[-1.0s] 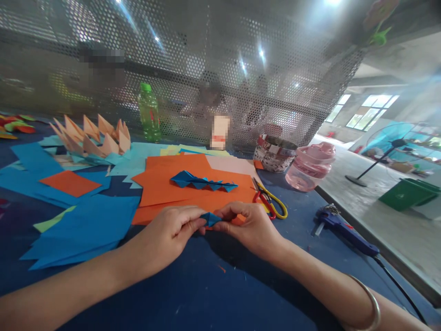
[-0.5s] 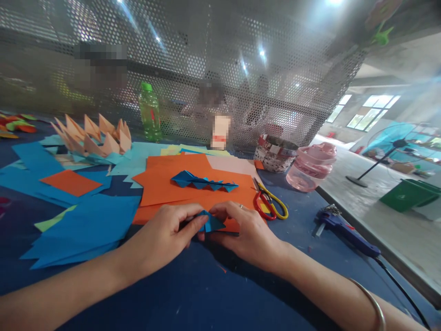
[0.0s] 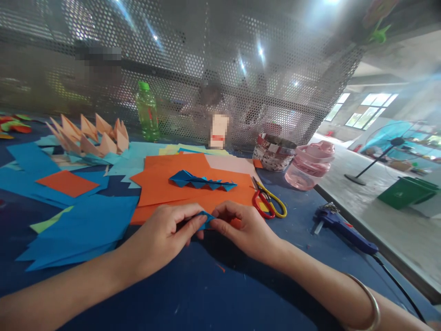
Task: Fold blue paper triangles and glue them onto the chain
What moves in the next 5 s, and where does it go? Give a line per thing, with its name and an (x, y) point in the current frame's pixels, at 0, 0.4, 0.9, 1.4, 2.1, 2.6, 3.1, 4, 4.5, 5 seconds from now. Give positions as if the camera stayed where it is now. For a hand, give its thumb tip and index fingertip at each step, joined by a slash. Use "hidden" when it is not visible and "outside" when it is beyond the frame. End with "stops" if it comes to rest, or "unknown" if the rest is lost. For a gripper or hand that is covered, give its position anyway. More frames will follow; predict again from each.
folded blue paper triangle: (207, 220) (206, 221) (204, 225) (205, 219) (211, 212) (211, 207) (206, 218) stops
left hand: (210, 216)/(205, 233) (211, 224)/(201, 239) (209, 226)/(204, 239) (211, 225)/(206, 233) (201, 217)/(183, 240) (200, 218)/(191, 221) (198, 216)/(183, 236) (201, 213)/(206, 209) (203, 215)/(209, 207) (202, 213)/(209, 211)
right hand: (211, 222)/(213, 224) (212, 222)/(217, 229) (214, 228)/(215, 233) (214, 223)/(217, 227) (222, 213)/(222, 216) (224, 208)/(224, 211) (216, 218)/(217, 222) (215, 218)/(215, 221) (217, 222)/(214, 222) (220, 223)/(211, 211)

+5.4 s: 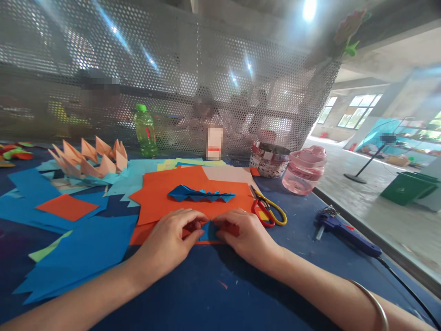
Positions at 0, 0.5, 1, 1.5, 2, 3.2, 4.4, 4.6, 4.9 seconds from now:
left hand: (201, 228)/(208, 223) (202, 230)/(209, 219) (203, 228)/(210, 226) (202, 228)/(208, 232) (197, 232)/(199, 244) (186, 249)/(206, 244) (185, 240)/(208, 245) (184, 232)/(211, 237) (189, 193)/(210, 195)
right hand: (220, 235)/(212, 226) (220, 234)/(213, 230) (219, 232)/(213, 230) (219, 235)/(214, 234) (219, 234)/(209, 238) (227, 235)/(221, 245) (227, 233)/(224, 240) (253, 207)/(242, 211) (340, 219)/(333, 214)

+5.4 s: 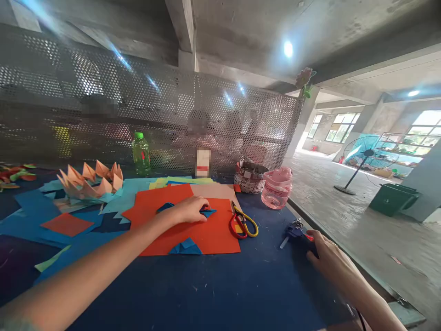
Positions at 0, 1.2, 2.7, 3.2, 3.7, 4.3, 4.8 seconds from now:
chain of blue paper triangles: (187, 211) (191, 204) (196, 207) stops
dark blue hot glue gun: (302, 235) (240, 200) (240, 219) (239, 221) (239, 221) (237, 227) (237, 226)
left hand: (204, 219)/(209, 210) (195, 215)/(195, 214) (202, 216)/(197, 220) (203, 216)/(198, 221) (202, 217)/(198, 220) (202, 218)/(199, 222) (203, 216)/(196, 219)
right hand: (311, 249)/(306, 234) (228, 213)/(233, 218) (229, 228)/(231, 234) (230, 229)/(227, 230) (231, 230)/(229, 232) (235, 232)/(234, 234) (237, 231)/(238, 234)

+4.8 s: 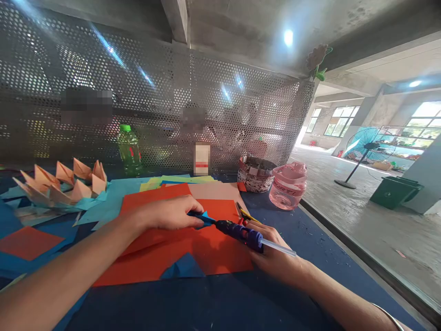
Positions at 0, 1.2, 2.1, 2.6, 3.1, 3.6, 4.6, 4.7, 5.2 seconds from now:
folded blue paper triangle: (183, 268) (183, 268) (183, 268) (183, 268) (183, 268) (183, 268) (178, 269) (179, 276) (212, 221)
chain of blue paper triangles: (196, 216) (192, 210) (182, 215) (195, 209) (192, 207) (192, 207) (180, 212) (181, 213) (179, 218)
dark blue hot glue gun: (247, 235) (252, 224) (246, 236) (248, 230) (269, 228) (321, 241) (324, 262) stops
left hand: (204, 225)/(195, 229) (203, 219)/(191, 224) (206, 224)/(199, 228) (202, 218)/(194, 222) (200, 213)/(193, 219) (201, 217)/(194, 220) (194, 219)/(190, 224) (195, 219)/(189, 225) (196, 222)/(190, 226)
right hand: (247, 242)/(248, 246) (246, 233)/(255, 238) (242, 241)/(247, 244) (245, 237)/(252, 241) (283, 237)/(276, 228) (322, 252)/(327, 247) (192, 278)/(187, 261) (200, 278)/(190, 269) (223, 229)/(220, 230)

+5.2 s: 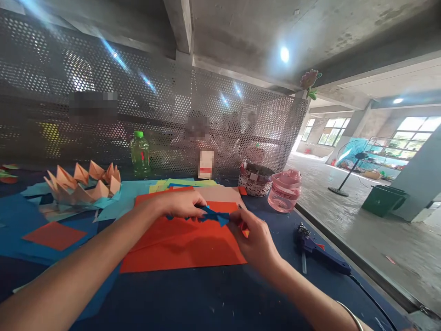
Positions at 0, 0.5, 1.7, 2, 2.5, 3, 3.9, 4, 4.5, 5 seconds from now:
chain of blue paper triangles: (193, 215) (186, 217) (185, 222) stops
left hand: (208, 219)/(201, 223) (209, 219)/(205, 225) (213, 226)/(213, 227) (211, 225)/(211, 226) (212, 227)/(212, 227) (211, 228)/(212, 228) (212, 226)/(212, 228) (212, 226)/(213, 227) (216, 222)/(212, 227) (217, 221)/(213, 228)
right hand: (232, 225)/(229, 226) (239, 217)/(234, 217) (235, 219)/(232, 220) (234, 220)/(232, 221) (234, 220)/(232, 222) (235, 220)/(233, 223) stops

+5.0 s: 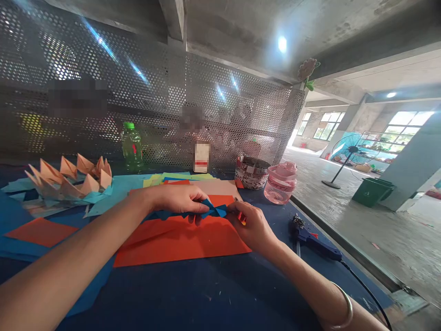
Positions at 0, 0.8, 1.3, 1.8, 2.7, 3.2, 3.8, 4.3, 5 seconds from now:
folded blue paper triangle: (219, 211) (220, 210) (220, 211) (219, 211) (220, 212) (220, 213) (220, 217) (219, 220) (220, 222)
chain of blue paper triangles: (181, 214) (180, 216) (180, 216) (179, 215) (180, 215) (181, 216) (181, 219) (185, 221) (185, 222)
left hand: (212, 213)/(209, 221) (210, 215)/(205, 224) (211, 214)/(205, 223) (211, 213)/(202, 221) (212, 213)/(204, 225) (213, 214)/(204, 226) (214, 218)/(205, 229) (213, 220)/(207, 232) (212, 221)/(208, 234)
right hand: (231, 216)/(226, 215) (231, 216)/(227, 216) (231, 215)/(227, 216) (230, 216)/(228, 218) (231, 216)/(227, 219) (231, 217)/(227, 218) (226, 212)/(222, 210) (224, 221)/(220, 222) (223, 223)/(220, 223)

